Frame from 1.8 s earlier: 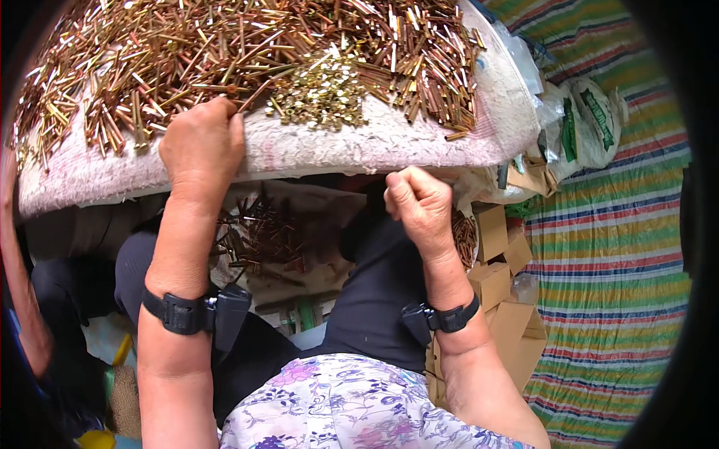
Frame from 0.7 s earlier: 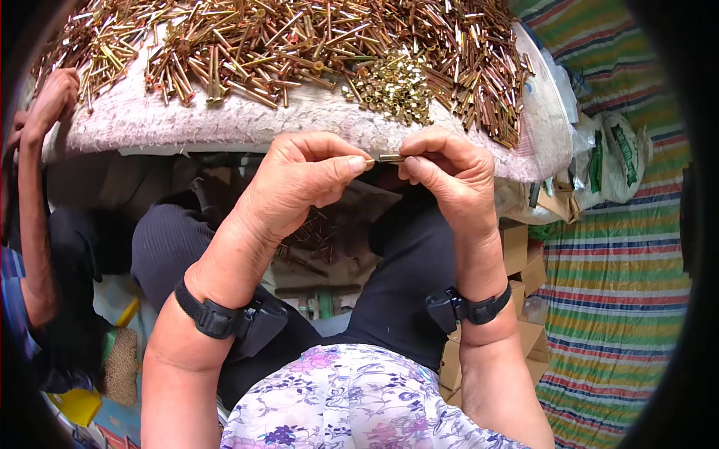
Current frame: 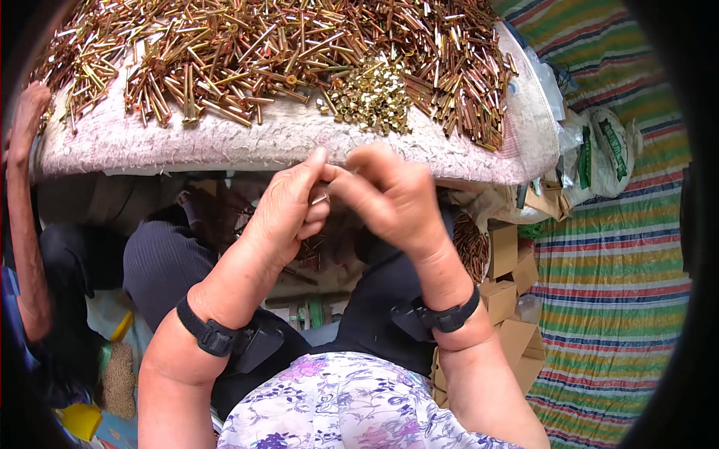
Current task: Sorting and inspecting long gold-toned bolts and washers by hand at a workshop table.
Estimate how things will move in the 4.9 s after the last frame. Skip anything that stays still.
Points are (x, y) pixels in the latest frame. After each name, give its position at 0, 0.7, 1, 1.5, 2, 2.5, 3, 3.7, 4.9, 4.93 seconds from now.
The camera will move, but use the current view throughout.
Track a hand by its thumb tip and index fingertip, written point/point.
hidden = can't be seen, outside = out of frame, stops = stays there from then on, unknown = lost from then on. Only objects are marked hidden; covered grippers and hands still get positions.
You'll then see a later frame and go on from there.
long gold bolt: (320, 198) (348, 172) (353, 177) (363, 187) (364, 193) (360, 193) (358, 200) (354, 216) hidden hidden
small gold nut: hidden hidden hidden hidden (382, 187) (371, 190) (364, 198) (359, 215) hidden hidden
left hand: (321, 152)/(344, 189) (344, 166)/(352, 185) (348, 173)/(358, 182) (356, 182)/(362, 190) (352, 188)/(360, 198) (349, 190)/(352, 200) (349, 197)/(347, 205) (344, 214)/(343, 219) (214, 104)/(188, 107) (215, 107)/(190, 110)
right hand: (344, 181)/(356, 166) (377, 155)/(395, 110) (468, 143)/(478, 131) (422, 151)/(426, 148) (384, 189)/(387, 159) (374, 193)/(388, 159) (364, 187)/(377, 162) (353, 209)/(358, 210) (338, 222)/(352, 234) (334, 226)/(347, 236)

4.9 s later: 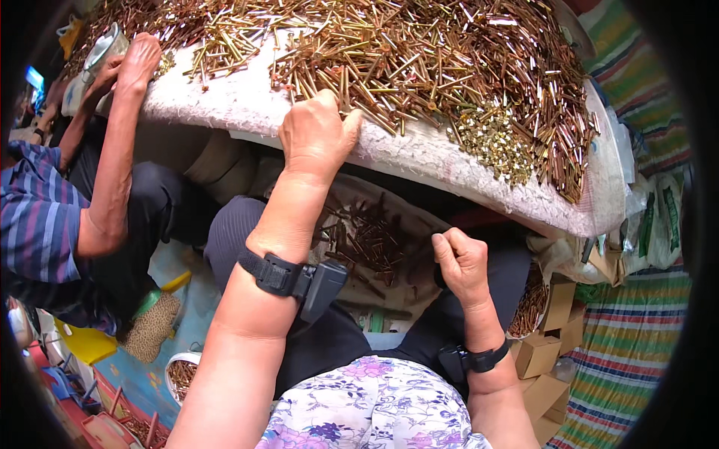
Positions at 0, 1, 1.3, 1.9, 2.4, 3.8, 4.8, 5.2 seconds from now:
bunch of long gold bolts: hidden (302, 137) (324, 139) (328, 138) (329, 144) (307, 134) (429, 279) (454, 315)
left hand: (356, 109)/(330, 106) (332, 121)/(352, 132) (351, 137)/(363, 146) (351, 132)/(377, 145) (347, 127)/(369, 136) (324, 119)/(340, 132) (466, 283)/(458, 281) (475, 321)/(478, 319)
right hand: (435, 237)/(443, 249) (412, 131)/(420, 136) (363, 108)/(378, 107) (378, 116)/(382, 108) (373, 142)/(378, 132) (359, 116)/(375, 121) (473, 294)/(449, 297) (525, 317)/(514, 312)

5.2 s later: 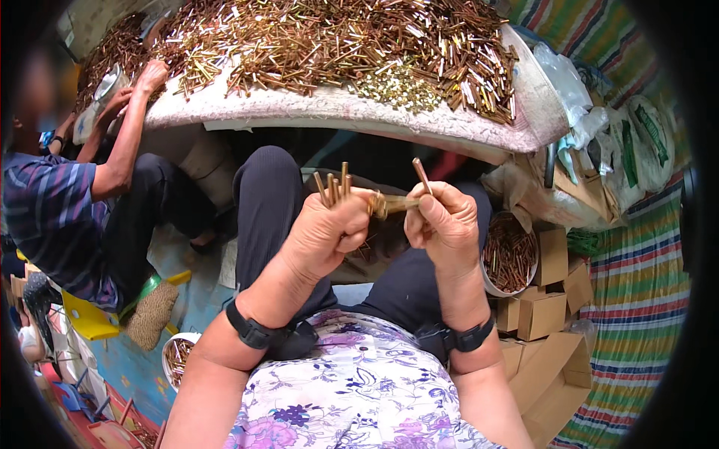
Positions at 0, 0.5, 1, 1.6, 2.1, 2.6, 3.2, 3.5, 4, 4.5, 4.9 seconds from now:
bunch of long gold bolts: (337, 191) (355, 228) (310, 193) (212, 158) (213, 159) (228, 154) (233, 149) (229, 144) (249, 132) (231, 146) (205, 157)
left hand: (357, 192)/(374, 203) (376, 243)/(376, 246) (327, 185)/(340, 184) (219, 150)/(227, 148) (222, 149)/(229, 149) (237, 144)/(242, 145) (241, 137)/(246, 138) (237, 131)/(242, 131) (254, 120)/(266, 124) (245, 132)/(247, 127) (213, 141)/(217, 138)
right hand: (427, 194)/(415, 194) (413, 195)/(394, 197) (339, 190)/(326, 174) (237, 96)/(249, 84) (243, 90)/(258, 84) (255, 89)/(269, 86) (250, 92)/(264, 91) (251, 91)/(267, 89) (267, 145)/(274, 138) (241, 123)/(248, 107) (237, 93)/(229, 91)

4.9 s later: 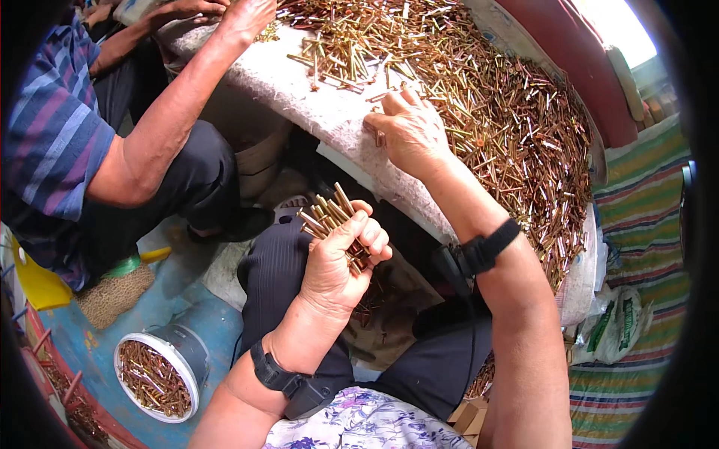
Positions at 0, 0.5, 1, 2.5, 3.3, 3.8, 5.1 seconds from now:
bunch of long gold bolts: (334, 221) (341, 217) (358, 220) (442, 262) (446, 266) (422, 247) (423, 231)
left hand: (360, 212)/(365, 207) (368, 205)/(372, 200) (386, 217)/(389, 209) (461, 265)/(458, 262) (465, 278)/(464, 268) (445, 250)/(445, 243) (447, 232)/(446, 230)
right hand: (387, 133)/(378, 122) (404, 129)/(405, 124) (408, 99)/(386, 85) (483, 259)/(477, 256) (473, 256)/(478, 247) (458, 186)/(474, 178) (501, 163)/(498, 157)

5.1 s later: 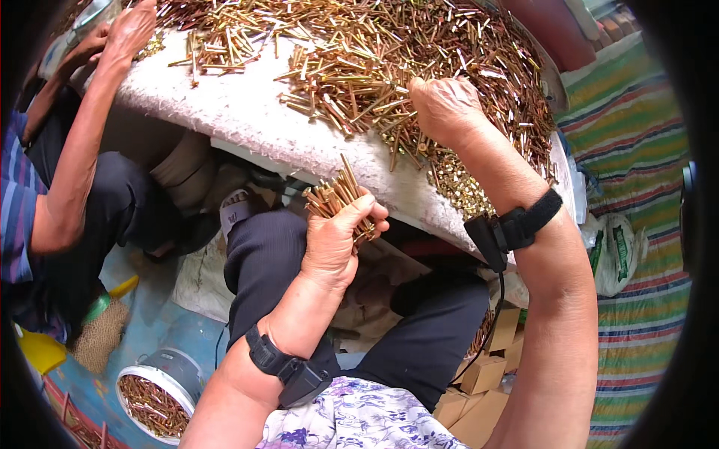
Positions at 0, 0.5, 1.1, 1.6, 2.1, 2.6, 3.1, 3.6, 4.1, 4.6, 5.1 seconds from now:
bunch of long gold bolts: (339, 201) (350, 203) (367, 216) (367, 214) (390, 248) (419, 349) (420, 371) (423, 381) (416, 371) (414, 377) (415, 388)
left hand: (367, 196)/(368, 194) (372, 203)/(371, 199) (385, 216)/(382, 209) (385, 215)/(383, 208) (413, 262)/(415, 249) (432, 362)/(433, 349) (432, 397)/(435, 367) (428, 400)/(432, 375) (426, 380)/(427, 363) (428, 389)/(429, 359) (429, 404)/(433, 375)
right hand: (428, 103)/(424, 98) (506, 153)/(501, 156) (511, 201)/(510, 207) (525, 196)/(518, 207) (510, 241)/(499, 265) (456, 330)/(441, 335) (443, 365)/(428, 367) (465, 363)/(436, 353) (437, 375)/(434, 343) (439, 375)/(434, 332) (437, 371)/(436, 349)

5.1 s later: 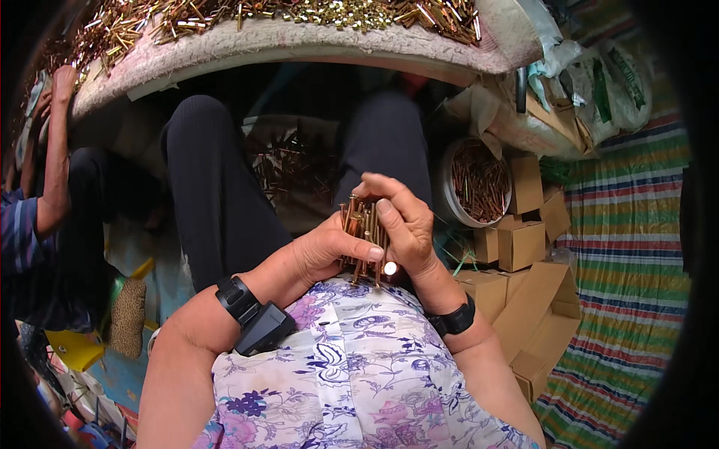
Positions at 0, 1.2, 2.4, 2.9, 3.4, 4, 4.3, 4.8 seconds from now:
bunch of long gold bolts: (363, 233) (300, 157) (244, 94) (262, 92) (269, 100) (276, 102) stops
long gold bolt: hidden (355, 170) (278, 72) (297, 70) (305, 77) (311, 80) stops
gold metal sleeve: hidden hidden hidden (401, 16) (325, 48) (314, 78) stops
small gold nut: hidden hidden hidden hidden hidden hidden (376, 33) (341, 66)
left hand: (383, 251)/(395, 217) (332, 169)/(339, 149) (263, 96)/(269, 91) (282, 95)/(289, 87) (291, 102)/(296, 95) (295, 106)/(302, 96) (297, 104)/(304, 94) (298, 100)/(304, 92)
right hand: (384, 201)/(370, 172) (383, 157)/(378, 150) (421, 21)/(417, 17) (409, 21)/(401, 15) (328, 45)/(323, 27) (370, 30)/(374, 29) (376, 38)/(384, 36) (350, 63)/(345, 56)

